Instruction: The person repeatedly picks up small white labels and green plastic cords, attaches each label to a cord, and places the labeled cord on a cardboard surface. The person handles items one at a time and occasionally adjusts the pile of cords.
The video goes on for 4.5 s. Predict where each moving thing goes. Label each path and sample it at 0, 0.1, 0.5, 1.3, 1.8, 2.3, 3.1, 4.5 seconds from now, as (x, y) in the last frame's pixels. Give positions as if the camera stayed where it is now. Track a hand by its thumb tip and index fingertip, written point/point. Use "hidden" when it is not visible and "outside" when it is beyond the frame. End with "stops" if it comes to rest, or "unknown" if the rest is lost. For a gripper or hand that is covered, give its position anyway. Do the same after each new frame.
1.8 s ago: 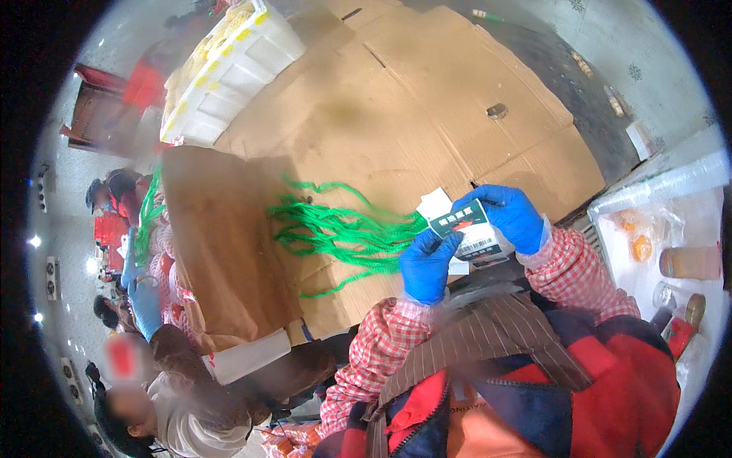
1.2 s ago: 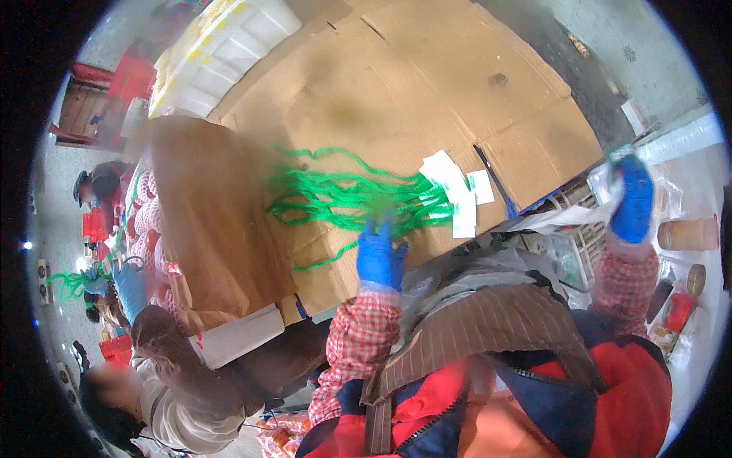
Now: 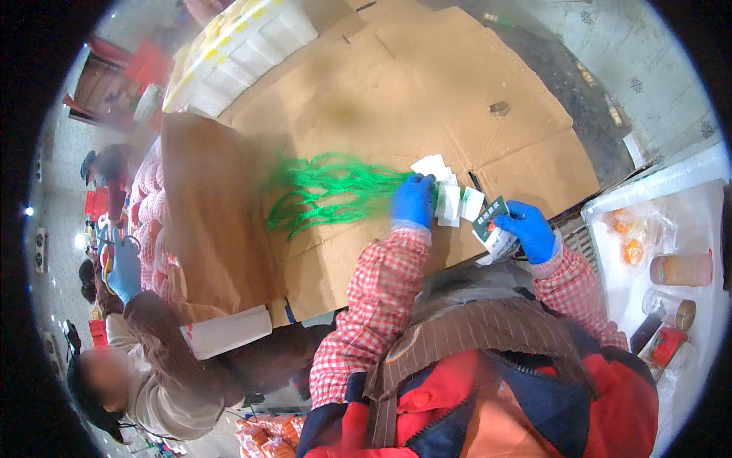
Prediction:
strip of green and white labels: (495, 232) (503, 224) (447, 254) (425, 258) (428, 257) (427, 257) (422, 259) (416, 204)
green mesh cord with white tag: hidden hidden (365, 204) (345, 215) (360, 219) (359, 219) (350, 211) (386, 236)
green and white barcode sticker: (493, 227) (502, 215) (441, 254) (412, 260) (411, 260) (410, 259) (402, 256) (344, 187)
pile of green mesh cords with tags: (355, 191) (353, 194) (329, 193) stops
left hand: (430, 189)/(433, 175) (419, 183)/(419, 174) (398, 247)/(396, 234) (374, 251)/(372, 232) (402, 271)/(394, 237) (400, 272)/(394, 240) (386, 247)/(380, 226) (345, 217)/(340, 206)
right hand: (497, 220)/(492, 218) (508, 209)/(499, 205) (444, 246)/(428, 237) (420, 247)/(415, 239) (419, 246)/(419, 240) (414, 245)/(416, 239) (400, 232)/(403, 230) (370, 192)/(360, 177)

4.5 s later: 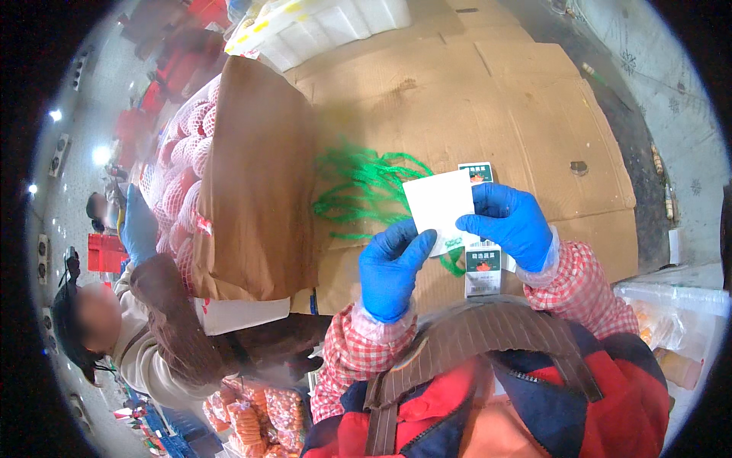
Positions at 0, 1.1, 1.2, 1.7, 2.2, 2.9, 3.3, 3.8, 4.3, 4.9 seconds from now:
strip of green and white labels: (480, 235) (480, 235) (480, 235) (480, 235) (478, 228) (477, 269) (496, 268) (437, 301) (513, 255) (566, 291)
green mesh cord with white tag: (451, 262) (453, 286) (461, 281) (451, 129) stops
green and white barcode sticker: (441, 211) (456, 245) (463, 226) (531, 129) (539, 145) stops
green and white barcode sticker: (477, 181) (477, 181) (477, 181) (477, 181) (477, 179) (479, 251) (498, 254) (431, 314) (518, 262) (580, 291)
left hand: (429, 239)/(425, 225) (433, 241)/(431, 232) (452, 244)/(452, 230) (387, 118)/(384, 104) (456, 192)/(449, 181) (459, 258)/(455, 244) (470, 271)/(454, 255) (511, 309)/(525, 281) (498, 312)/(516, 288) (454, 232)/(458, 216)
right hand: (466, 223)/(456, 202) (474, 237)/(464, 231) (481, 211)/(476, 207) (541, 136)/(537, 134) (490, 165)/(482, 158) (500, 249)/(493, 233) (501, 251)/(496, 232) (461, 299)/(443, 288) (531, 266)/(527, 251) (578, 287)/(575, 273)

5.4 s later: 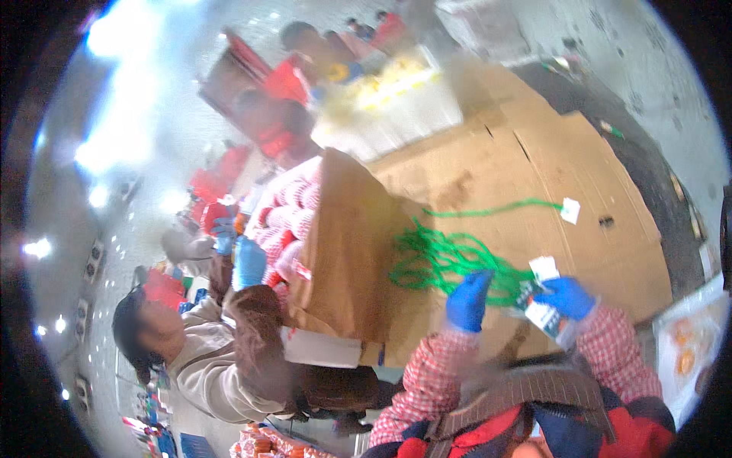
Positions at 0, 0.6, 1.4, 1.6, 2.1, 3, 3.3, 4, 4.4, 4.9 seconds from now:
strip of green and white labels: (547, 316) (537, 307) (545, 296) (536, 302) (532, 317) (527, 319) (524, 318) (506, 315) (516, 303) (516, 303)
green mesh cord with white tag: hidden hidden (455, 269) (464, 260) (477, 267) (484, 273) (483, 275) (433, 289) (472, 280) (490, 307)
green and white barcode sticker: (538, 307) (525, 297) (534, 283) (523, 290) (521, 305) (518, 305) (515, 303) (426, 261) (486, 307) (488, 265)
left hand: (481, 286)/(488, 273) (478, 272)/(474, 248) (487, 293)/(491, 290) (487, 293)/(486, 274) (496, 305)/(497, 290) (504, 313)/(500, 293) (507, 318)/(502, 293) (407, 250)/(412, 242) (471, 290)/(471, 270) (479, 291)/(478, 281)
right hand: (537, 302)/(535, 287) (523, 284)/(518, 281) (538, 266)/(530, 262) (531, 287)/(524, 276) (530, 296)/(526, 293) (525, 296)/(523, 291) (522, 293)/(522, 289) (510, 311)/(508, 300) (522, 283)/(516, 259) (514, 284)/(508, 272)

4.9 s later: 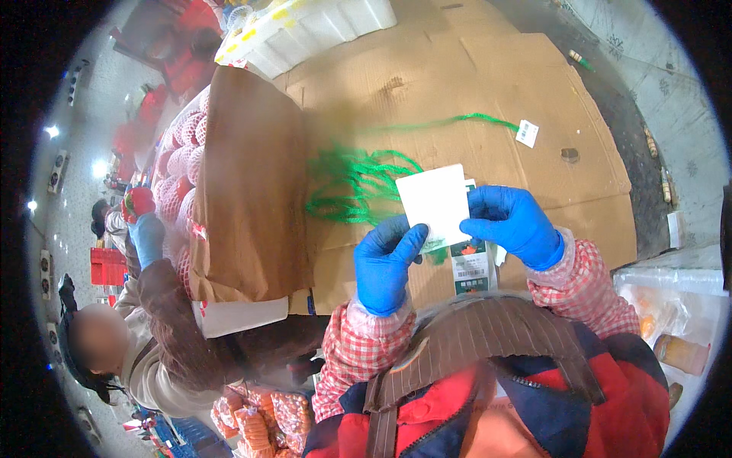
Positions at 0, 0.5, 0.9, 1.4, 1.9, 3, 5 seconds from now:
strip of green and white labels: (469, 252) (469, 252) (469, 252) (469, 252) (469, 252) (437, 260) (383, 330)
green mesh cord with white tag: (435, 254) (450, 287) (455, 289) (449, 271) (441, 139) (421, 161) (421, 161)
green and white barcode sticker: (436, 207) (454, 264) (459, 271) (463, 250) (553, 137) (543, 163) (543, 163)
left hand: (419, 232)/(416, 217) (425, 252)/(436, 239) (427, 248)/(443, 246) (436, 252)/(432, 235) (377, 149)/(356, 123) (441, 228)/(441, 222) (444, 261)/(426, 265)
right hand: (468, 224)/(458, 207) (482, 242)/(462, 236) (488, 242)/(472, 248) (469, 228)/(462, 219) (559, 147)/(552, 144) (459, 207)/(451, 209) (436, 316)/(422, 297)

